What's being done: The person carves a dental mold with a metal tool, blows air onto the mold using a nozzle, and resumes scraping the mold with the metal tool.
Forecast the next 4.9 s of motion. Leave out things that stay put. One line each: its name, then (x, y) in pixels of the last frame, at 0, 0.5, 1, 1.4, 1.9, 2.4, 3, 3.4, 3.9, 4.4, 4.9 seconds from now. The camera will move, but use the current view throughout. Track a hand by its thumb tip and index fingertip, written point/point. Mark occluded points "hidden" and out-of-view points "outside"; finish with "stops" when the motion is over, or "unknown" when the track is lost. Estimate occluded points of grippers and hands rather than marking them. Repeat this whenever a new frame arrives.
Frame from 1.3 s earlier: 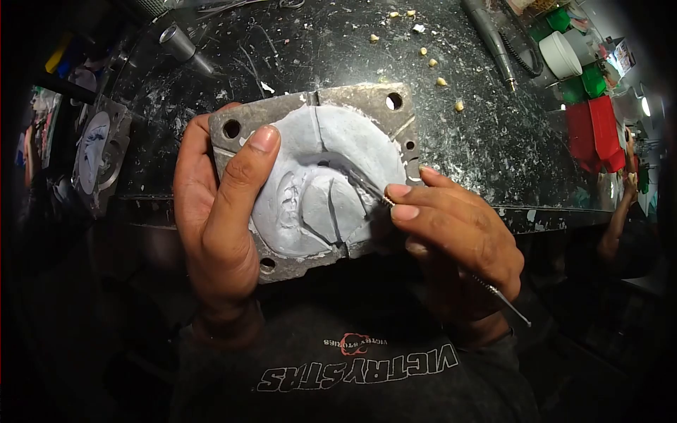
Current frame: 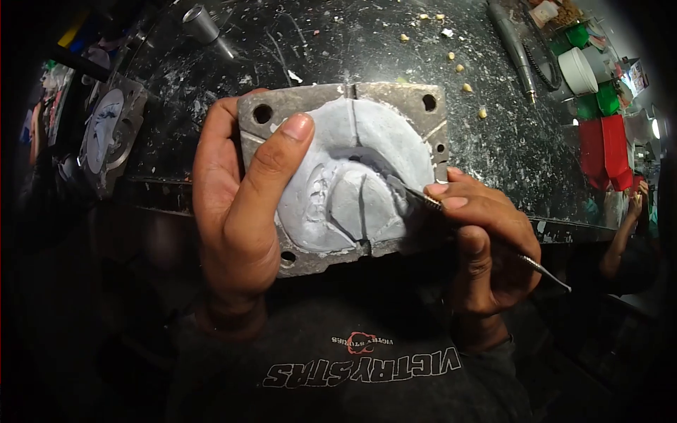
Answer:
metal carving tool: (478, 231) (512, 220) (529, 195) (521, 223) (453, 281) (454, 281) (489, 282) (484, 247) (459, 246) (461, 235) (464, 228)
left hand: (291, 108)/(286, 94) (281, 122)/(292, 93) (275, 150)/(270, 124) (274, 149)/(254, 164) (279, 141)/(254, 165) (287, 147)/(262, 161) (282, 165)/(249, 170) (285, 181)/(245, 178) (286, 178)/(248, 177) (287, 167)/(249, 173) (288, 165)/(253, 169)
right hand: (450, 229)/(445, 202) (528, 242)/(494, 195) (517, 198)/(531, 167) (513, 235)/(512, 204) (417, 287)/(445, 257) (408, 289)/(440, 258) (447, 293)/(471, 265) (456, 259)/(477, 221) (429, 253)/(440, 226) (426, 245)/(435, 211) (427, 238)/(432, 207)

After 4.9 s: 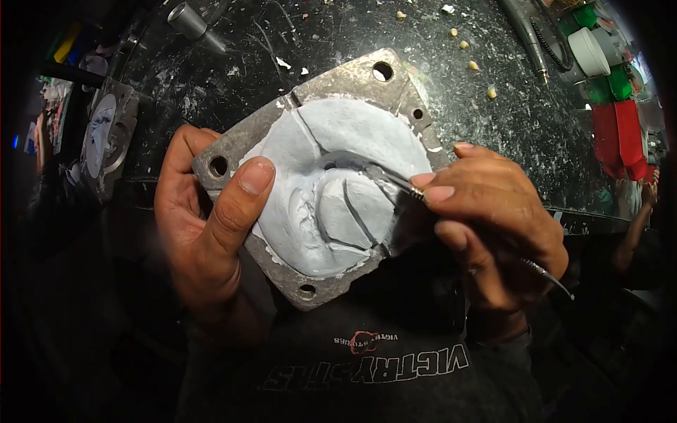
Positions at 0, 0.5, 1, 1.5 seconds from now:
metal carving tool: (471, 224) (476, 224) (480, 244) (497, 239)
left hand: (268, 157)/(235, 164) (267, 150)/(234, 158) (261, 144)/(233, 159) (258, 145)/(238, 154)
right hand: (427, 235)/(433, 199) (419, 230)/(426, 187) (427, 217)/(428, 195) (443, 215)/(437, 203)

